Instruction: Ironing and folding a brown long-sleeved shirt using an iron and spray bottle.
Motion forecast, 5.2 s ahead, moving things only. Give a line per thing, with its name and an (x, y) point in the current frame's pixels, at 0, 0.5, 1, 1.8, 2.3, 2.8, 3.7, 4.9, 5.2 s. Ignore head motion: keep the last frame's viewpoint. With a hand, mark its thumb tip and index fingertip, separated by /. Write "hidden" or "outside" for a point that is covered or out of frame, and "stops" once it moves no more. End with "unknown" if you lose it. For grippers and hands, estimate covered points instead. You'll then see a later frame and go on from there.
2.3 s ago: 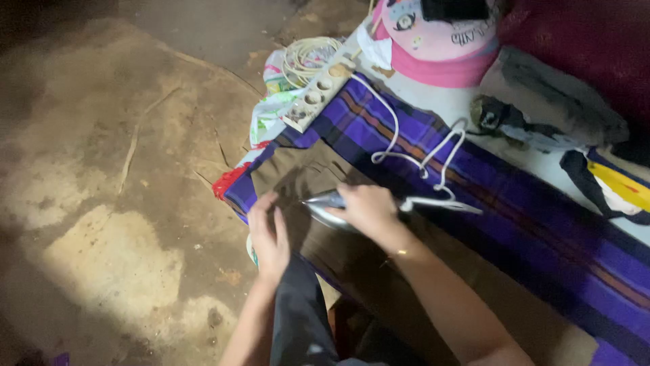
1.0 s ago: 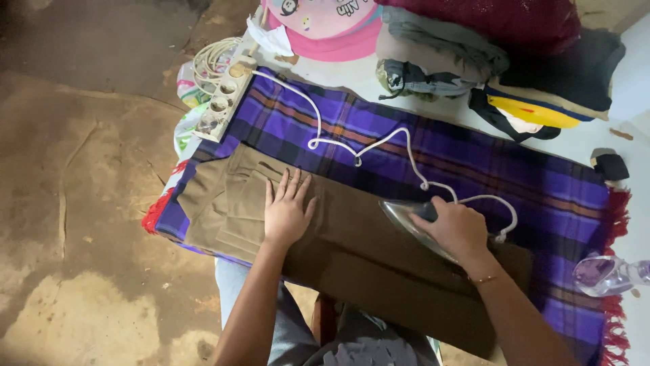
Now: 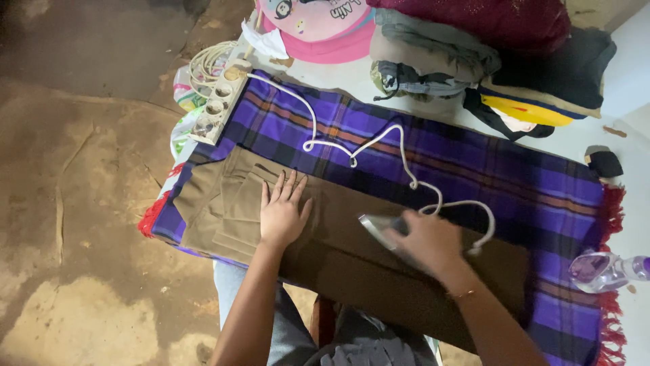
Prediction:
metal clothes iron with white cord: (411, 242) (474, 249) (481, 260) (432, 229) (450, 200) (501, 204) stops
brown long-sleeved shirt: (347, 249) (347, 249) (347, 249) (347, 249) (347, 249) (347, 249) (353, 257) (270, 237) (283, 234)
left hand: (310, 201)/(303, 176) (382, 230)/(378, 200) (374, 230)/(375, 202) (363, 225)/(362, 192) (363, 225)/(362, 193) (366, 230)/(367, 200) (402, 272)/(404, 240) (308, 285)/(311, 278) (248, 256)/(238, 248)
right hand: (384, 235)/(408, 228) (455, 246)/(474, 225) (461, 257)/(482, 248) (409, 222)/(431, 219) (429, 194)/(449, 189) (449, 276)/(473, 254) (533, 282)/(516, 279) (300, 205)/(294, 194) (379, 209)/(386, 197)

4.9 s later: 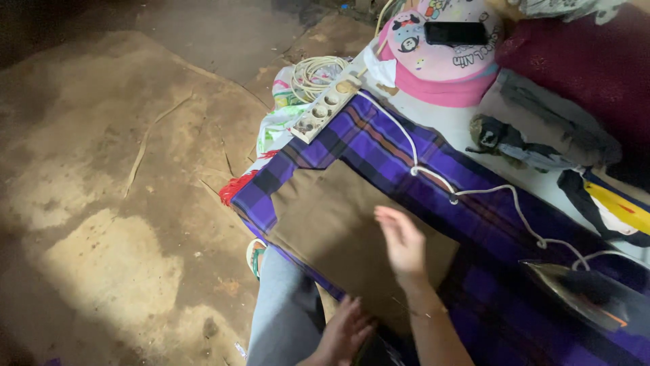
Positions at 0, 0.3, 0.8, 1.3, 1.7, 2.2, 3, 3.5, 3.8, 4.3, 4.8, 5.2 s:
metal clothes iron with white cord: (584, 295) (584, 295) (584, 295) (584, 295) (584, 295) (584, 295) (584, 295) (584, 295) (581, 287) (504, 273) (460, 267) (457, 248)
brown long-sleeved shirt: (355, 242) (360, 243) (366, 252) (369, 242) (358, 244) (361, 247) (418, 275) (419, 283) (418, 276) (411, 274) (402, 269) (409, 267)
left hand: (353, 299)/(352, 292) (313, 251)/(303, 240) (316, 237)/(304, 215) (320, 244)/(304, 220) (316, 245)/(302, 223) (413, 345)/(420, 292) outside/(471, 337) (382, 196)/(378, 169) (365, 192)/(365, 186) (371, 203)/(372, 179) (361, 200)/(358, 192) (348, 205)/(344, 186)
right hand: (382, 221)/(379, 209) (449, 251)/(457, 242) (420, 223)/(423, 208) (344, 169)/(348, 163) (343, 169)/(345, 163) (423, 230)/(427, 222) (489, 245)/(499, 231) (443, 273)/(456, 251) (578, 272)/(620, 260) (492, 253)/(517, 250) (440, 240)/(468, 242) (437, 224)/(462, 224)

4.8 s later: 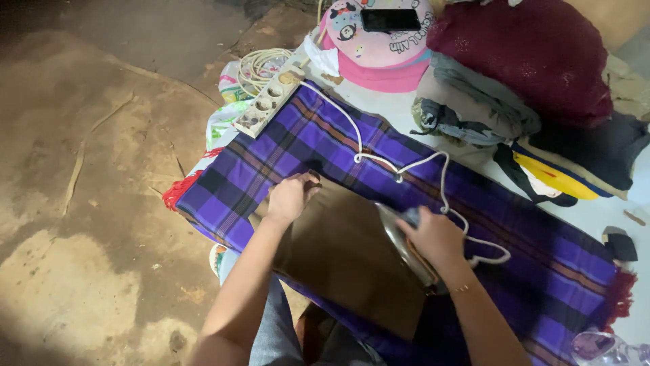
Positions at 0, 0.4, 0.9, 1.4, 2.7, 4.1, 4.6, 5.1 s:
metal clothes iron with white cord: (416, 247) (412, 229) (369, 215) (387, 228) (326, 218) (428, 314) (440, 295) (421, 226)
left hand: (319, 190)/(316, 182) (306, 197)/(301, 178) (319, 218)/(306, 194) (316, 215)/(302, 190) (280, 250)/(263, 236) (328, 244)/(329, 216) (344, 231)/(341, 204) (366, 238)/(361, 209)
right hand: (396, 223)/(423, 222) (391, 208)/(416, 206) (346, 200)/(366, 192) (369, 214)/(389, 212) (305, 214)/(326, 204) (409, 301)/(431, 297) (425, 277)/(444, 267) (410, 205)/(436, 204)

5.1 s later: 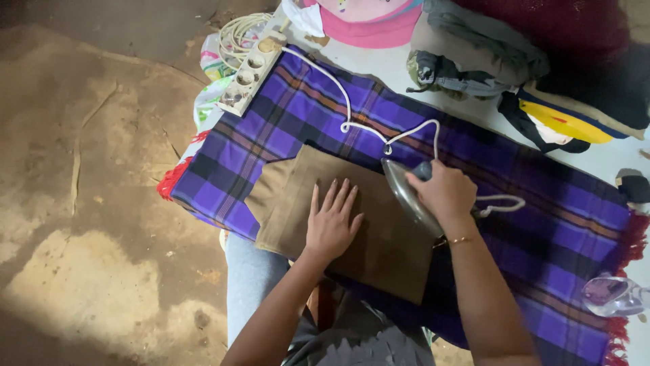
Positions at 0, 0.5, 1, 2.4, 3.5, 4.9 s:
metal clothes iron with white cord: (418, 197) (479, 198) stops
brown long-sleeved shirt: (347, 219) (347, 219) (347, 219) (347, 219) (329, 212) (304, 201)
clear purple spray bottle: (620, 297) (620, 297) (622, 293) (573, 303) (557, 280) (557, 280)
left hand: (363, 215)/(355, 186) (315, 209)/(306, 181) (277, 216)/(266, 189) (232, 264)/(205, 246) (234, 258)/(210, 239) (315, 179)/(318, 156)
right hand: (406, 176)/(433, 172) (503, 204)/(552, 190) (644, 262)/outside (588, 281)/(588, 276) (394, 229)/(391, 218) (316, 229)/(317, 202)

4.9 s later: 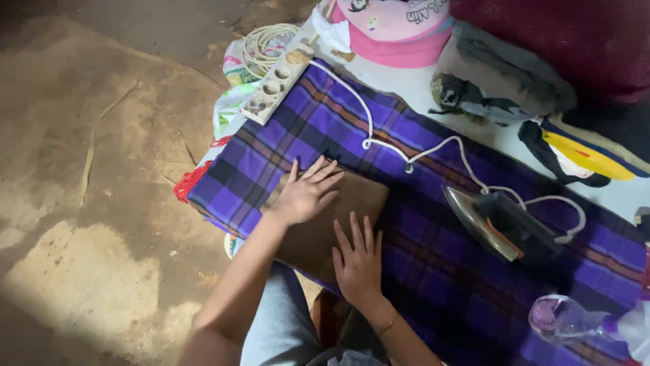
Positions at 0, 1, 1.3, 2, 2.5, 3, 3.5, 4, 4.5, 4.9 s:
metal clothes iron with white cord: (498, 223) (498, 223) (498, 223) (498, 223) (498, 223) (498, 223) (450, 215) (335, 192) (346, 186) (372, 206)
clear purple spray bottle: (589, 321) (541, 317) (433, 320) (436, 279) (561, 311) (556, 320) stops
left hand: (334, 197)/(339, 174) (291, 223)/(280, 193) (200, 267)/(175, 247) (185, 293)/(157, 274) (250, 270)/(231, 246) (279, 267)/(266, 242) (280, 268)/(264, 246) (280, 255)/(273, 252) stops
right hand: (334, 249)/(336, 221) (532, 288)/(553, 277) (411, 296)/(416, 265) (413, 232)/(415, 226) (577, 287)/(588, 286) (506, 273)/(539, 260) (441, 199)/(462, 192) (309, 181)/(337, 174) (324, 179)/(351, 168) (353, 202)/(363, 191)

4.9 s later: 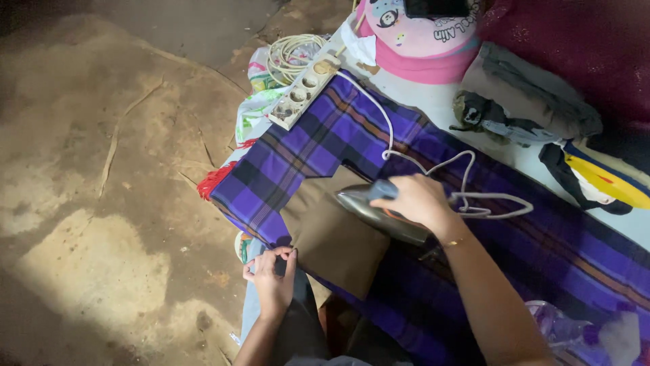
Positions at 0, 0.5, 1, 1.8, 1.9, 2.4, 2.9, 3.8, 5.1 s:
metal clothes iron with white cord: (388, 211) (364, 189) (370, 203) (412, 238) (379, 235) (363, 247) (325, 251) (356, 292) (370, 206)
left hand: (295, 254)/(290, 253) (293, 254)/(288, 252) (293, 254)/(289, 252) (293, 254)/(290, 253) (293, 255)/(289, 253) (292, 254)/(288, 253) (257, 255)/(255, 249) (245, 256)/(248, 247) (367, 258)/(347, 221)
right hand: (370, 206)/(380, 196) (345, 179)/(362, 169) (350, 196)/(372, 180) (396, 229)/(417, 224) (365, 229)/(388, 219) (349, 243)/(369, 231) (307, 260)/(324, 236) (346, 302)/(354, 278) (355, 201)/(374, 186)

